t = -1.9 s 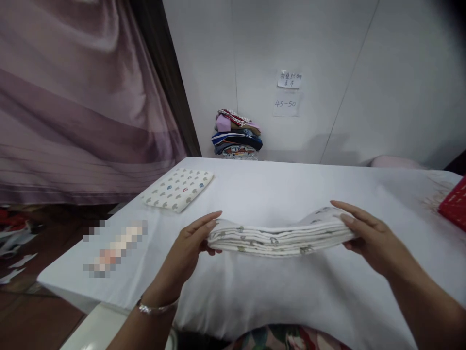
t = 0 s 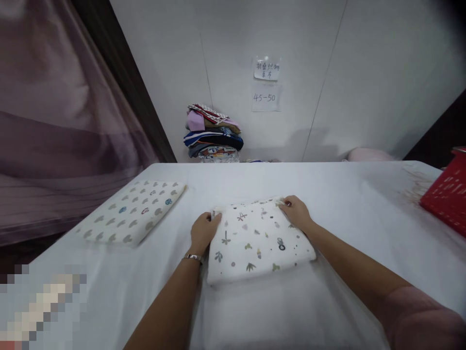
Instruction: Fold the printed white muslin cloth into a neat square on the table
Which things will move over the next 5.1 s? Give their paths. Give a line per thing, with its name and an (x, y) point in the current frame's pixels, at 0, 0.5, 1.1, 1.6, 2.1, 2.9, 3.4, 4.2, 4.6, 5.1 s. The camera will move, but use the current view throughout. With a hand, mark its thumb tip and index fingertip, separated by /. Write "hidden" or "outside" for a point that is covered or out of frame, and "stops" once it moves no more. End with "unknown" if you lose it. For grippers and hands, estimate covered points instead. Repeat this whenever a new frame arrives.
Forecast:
printed white muslin cloth: (258, 241) (259, 240) (262, 237) (253, 240) (254, 238) (255, 235) (256, 236) (258, 232) stops
left hand: (220, 214)/(215, 223) (220, 214)/(215, 223) (219, 213)/(215, 225) (219, 212)/(215, 224) (231, 215)/(224, 205) (250, 223)/(239, 208) (249, 221)/(239, 207) (249, 221)/(239, 207) (250, 222)/(239, 208) (224, 217)/(219, 208)
right hand: (281, 206)/(283, 206) (281, 198)/(284, 204) (280, 198)/(284, 202) (254, 228)/(253, 210) (253, 225)/(251, 209) (257, 215)/(260, 200) (263, 221)/(266, 206) (263, 209)/(266, 198) (260, 216)/(263, 201) unknown

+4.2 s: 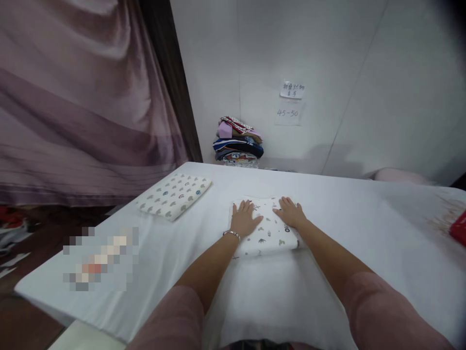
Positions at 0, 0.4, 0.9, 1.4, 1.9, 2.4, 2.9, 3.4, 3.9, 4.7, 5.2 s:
printed white muslin cloth: (268, 229) (268, 229) (266, 227) (265, 228) (286, 260) (289, 261) (288, 264) stops
left hand: (262, 217)/(254, 205) (262, 218)/(254, 205) (241, 210)/(237, 203) (234, 220)/(232, 228) (290, 328)/(287, 334) (252, 244)/(246, 243) (248, 258)/(242, 262) (268, 227)/(263, 228) (269, 226)/(264, 229) (270, 221)/(267, 220) (271, 212)/(268, 214)

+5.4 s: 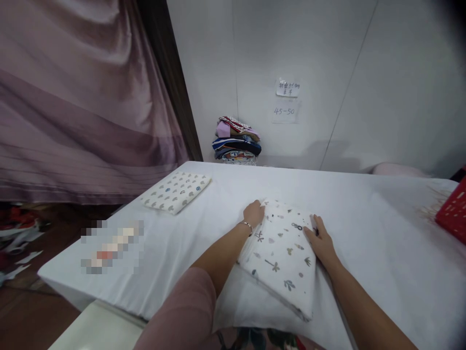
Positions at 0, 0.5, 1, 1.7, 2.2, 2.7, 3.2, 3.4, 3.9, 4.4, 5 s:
printed white muslin cloth: (280, 252) (281, 252) (283, 251) (288, 237) (291, 240) (290, 239) (290, 241) stops
left hand: (263, 207)/(260, 209) (268, 203)/(263, 202) (263, 201)/(261, 203) (260, 203)/(257, 209) (262, 220)/(257, 222) (267, 233)/(259, 238) (265, 238)/(254, 242) (265, 243)/(255, 245) (265, 247)/(253, 253) (263, 267)/(255, 270) (263, 273)/(249, 279)
right hand: (305, 227)/(314, 215) (304, 227)/(312, 216) (303, 227)/(312, 216) (305, 210)/(310, 195) (315, 240)/(318, 227) (318, 249)/(321, 237) (318, 252)/(320, 238) stops

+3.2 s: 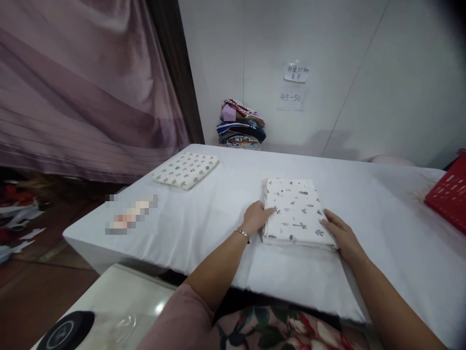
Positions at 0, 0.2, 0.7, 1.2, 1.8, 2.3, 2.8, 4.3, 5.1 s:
left hand: (274, 209)/(264, 213) (275, 213)/(265, 215) (275, 216)/(264, 221) (276, 229)/(267, 233) (275, 234)/(262, 239) (270, 230)/(266, 241) (277, 210)/(267, 214) (267, 202)/(265, 209) (268, 205)/(265, 209)
right hand: (323, 219)/(324, 210) (322, 220)/(323, 211) (322, 220)/(323, 212) (322, 221)/(323, 212) (322, 220)/(322, 212) (321, 220)/(322, 212) (322, 221)/(322, 212) (270, 194)/(270, 186) (265, 189)/(266, 182)

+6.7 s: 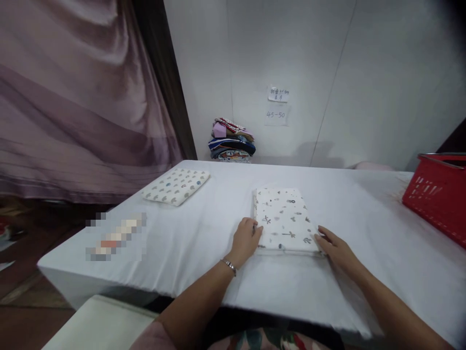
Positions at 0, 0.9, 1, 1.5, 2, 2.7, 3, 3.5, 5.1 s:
printed white muslin cloth: (284, 221) (303, 229) (303, 231) (305, 228) (306, 228) (304, 226) (307, 226) (306, 235) (304, 228)
left hand: (259, 228)/(259, 227) (280, 230)/(284, 232) (281, 224)/(285, 224) (255, 207)/(257, 209) (268, 209)/(260, 213) (260, 209)/(257, 208) (272, 208)/(275, 201) (275, 215)/(275, 207) (271, 208)/(269, 202)
right hand: (319, 235)/(318, 226) (324, 231)/(320, 219) (310, 244)/(305, 230) (299, 265)/(295, 240) (300, 263)/(295, 240) (303, 268)/(295, 243) (302, 270)/(293, 244) (287, 205)/(286, 195) unknown

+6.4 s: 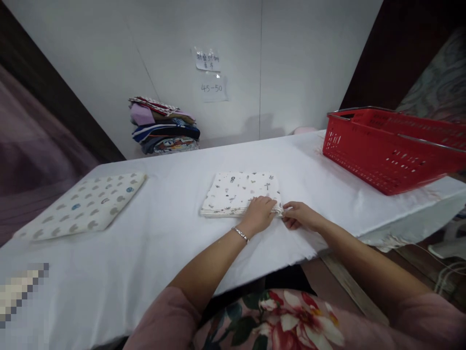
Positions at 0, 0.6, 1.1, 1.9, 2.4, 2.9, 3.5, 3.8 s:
left hand: (274, 213)/(278, 206) (273, 209)/(274, 208) (272, 209)/(274, 208) (243, 216)/(250, 210) (211, 214)/(218, 208) (205, 217)/(213, 210) (212, 211)/(212, 214) (224, 197)/(223, 190)
right hand: (281, 213)/(281, 209) (278, 215)/(280, 218) (275, 213)/(277, 218) (274, 214)/(279, 200) (277, 214)/(277, 201) (278, 213)/(279, 199) (280, 214)/(280, 201) (263, 204)/(259, 188)

